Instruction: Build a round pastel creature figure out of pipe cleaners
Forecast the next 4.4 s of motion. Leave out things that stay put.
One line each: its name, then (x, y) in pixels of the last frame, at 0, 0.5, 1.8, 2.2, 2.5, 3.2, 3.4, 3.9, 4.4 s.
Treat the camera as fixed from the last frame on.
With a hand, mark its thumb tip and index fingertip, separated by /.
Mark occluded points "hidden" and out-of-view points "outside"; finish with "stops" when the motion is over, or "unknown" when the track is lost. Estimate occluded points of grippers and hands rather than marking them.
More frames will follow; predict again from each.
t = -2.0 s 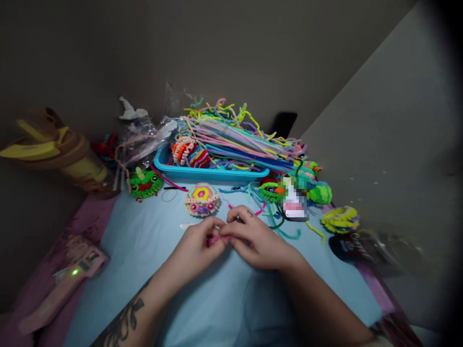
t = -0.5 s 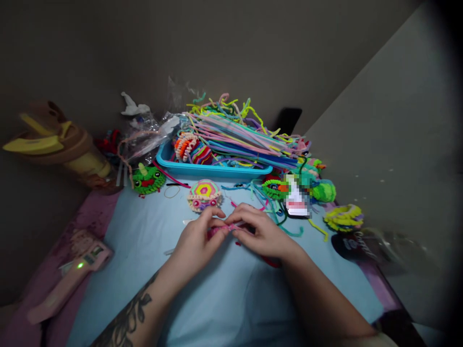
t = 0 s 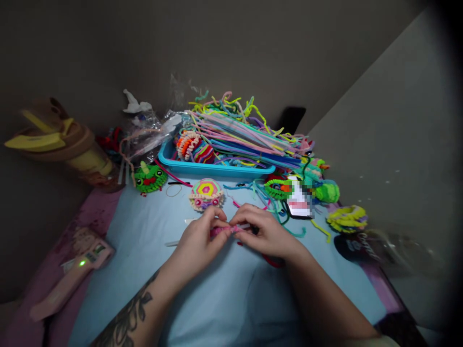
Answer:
pink pipe cleaner coiled on a thin stick: (224, 230) (227, 235) (225, 227) (228, 224) stops
left hand: (230, 230)/(226, 223) (230, 235)/(228, 228) (225, 227)/(224, 224) (228, 227)/(228, 222) (226, 227)/(226, 225) (223, 225)/(226, 219) stops
right hand: (237, 234)/(230, 229) (239, 239)/(228, 234) (237, 223)/(230, 226) (238, 222)/(233, 226) (237, 220)/(234, 226) stops

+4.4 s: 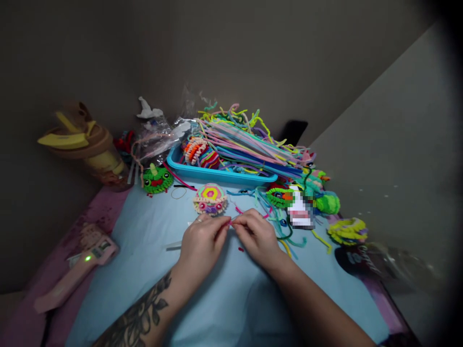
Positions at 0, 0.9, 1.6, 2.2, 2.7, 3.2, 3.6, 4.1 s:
pink pipe cleaner coiled on a thin stick: (229, 225) (230, 222) (228, 223) (227, 222) (228, 217) (224, 216) (228, 217) (224, 215)
left hand: (225, 227)/(232, 219) (228, 226)/(232, 219) (227, 225)/(231, 219) (225, 224)/(227, 220) (230, 220)/(228, 214) (230, 218)/(226, 215) (231, 219)/(227, 220) (228, 214)/(227, 223)
right hand: (237, 224)/(232, 226) (238, 221)/(233, 220) (239, 219)/(236, 223) (238, 221)/(236, 225) (236, 225)/(230, 219) (240, 226)/(226, 213) (244, 226)/(231, 215) (236, 228)/(223, 212)

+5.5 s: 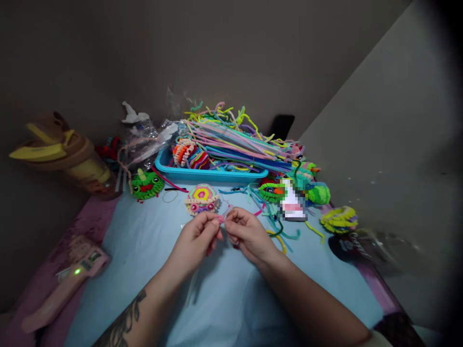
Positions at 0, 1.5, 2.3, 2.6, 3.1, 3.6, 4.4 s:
pink pipe cleaner coiled on a thin stick: (220, 220) (224, 223) (223, 227) (225, 230) (225, 227) (224, 219) (224, 232)
left hand: (223, 219)/(223, 227) (226, 230)/(223, 219) (228, 222)/(229, 220) (230, 224)/(232, 228) (234, 232)/(225, 221) (224, 224)/(224, 216) (230, 225)/(231, 229)

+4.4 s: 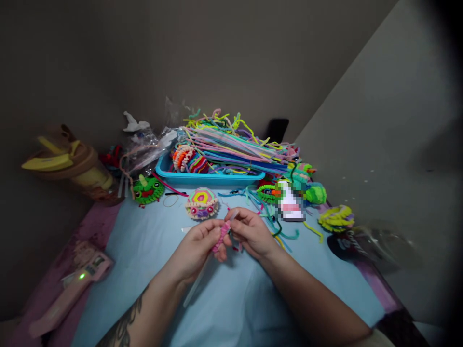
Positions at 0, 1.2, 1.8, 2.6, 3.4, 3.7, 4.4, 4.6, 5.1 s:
pink pipe cleaner coiled on a thin stick: (223, 232) (225, 228) (220, 221) (225, 233) (225, 223) (224, 220) (227, 234) (230, 230) (224, 221)
left hand: (228, 225)/(230, 229) (229, 225)/(227, 241) (223, 223)/(220, 225) (228, 227)/(229, 245) (227, 230)/(226, 229) (225, 226)/(225, 231) (231, 230)/(234, 245) (234, 231)/(232, 240) (224, 225)/(221, 232)

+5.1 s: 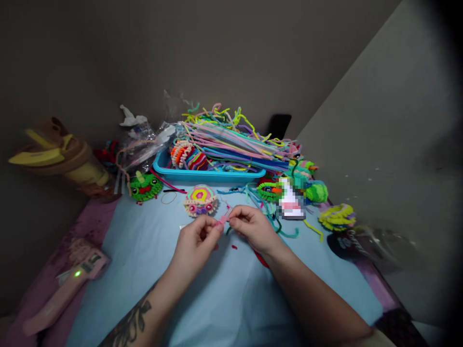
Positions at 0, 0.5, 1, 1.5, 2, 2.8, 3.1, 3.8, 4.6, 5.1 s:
pink pipe cleaner coiled on a thin stick: (223, 221) (227, 233) (232, 236) (220, 220) (225, 224) (223, 224) (220, 220) (225, 226) (229, 225) (225, 218)
left hand: (223, 225)/(220, 232) (227, 229)/(227, 248) (236, 237)/(233, 246) (222, 226)/(219, 231) (225, 226)/(223, 240) (226, 233)/(223, 226) (220, 227)/(219, 223) (225, 226)/(225, 240) (236, 236)/(228, 231) (224, 229)/(223, 228)
right hand: (227, 221)/(228, 222) (237, 228)/(231, 223) (239, 234)/(233, 232) (227, 221)/(228, 225) (230, 220)/(230, 224) (226, 219)/(224, 222) (225, 219)/(226, 224) (228, 218)/(230, 224) (232, 217)/(230, 222) (237, 216)/(235, 200)

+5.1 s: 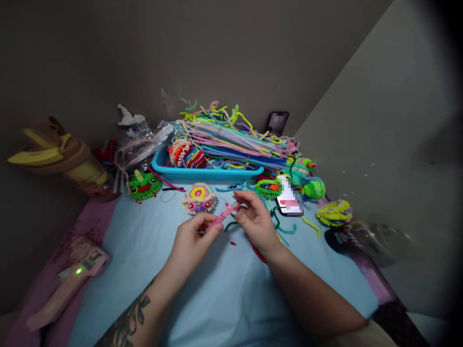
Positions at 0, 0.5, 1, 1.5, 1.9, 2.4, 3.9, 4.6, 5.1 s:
pink pipe cleaner coiled on a thin stick: (223, 215) (224, 223) (223, 219) (223, 222) (220, 223) (220, 226) (227, 226) (219, 220) (223, 224)
smartphone with bright white screen: (289, 196) (289, 196) (289, 196) (289, 196) (289, 196) (289, 196) (290, 185) (288, 180) (288, 180)
right hand: (235, 212)/(232, 197) (228, 219)/(223, 222) (229, 219)/(223, 213) (227, 220)/(225, 223) (225, 222)/(220, 222) (222, 223)/(217, 224) (289, 203)/(285, 206) (229, 221)/(221, 211) (229, 222)/(225, 224)

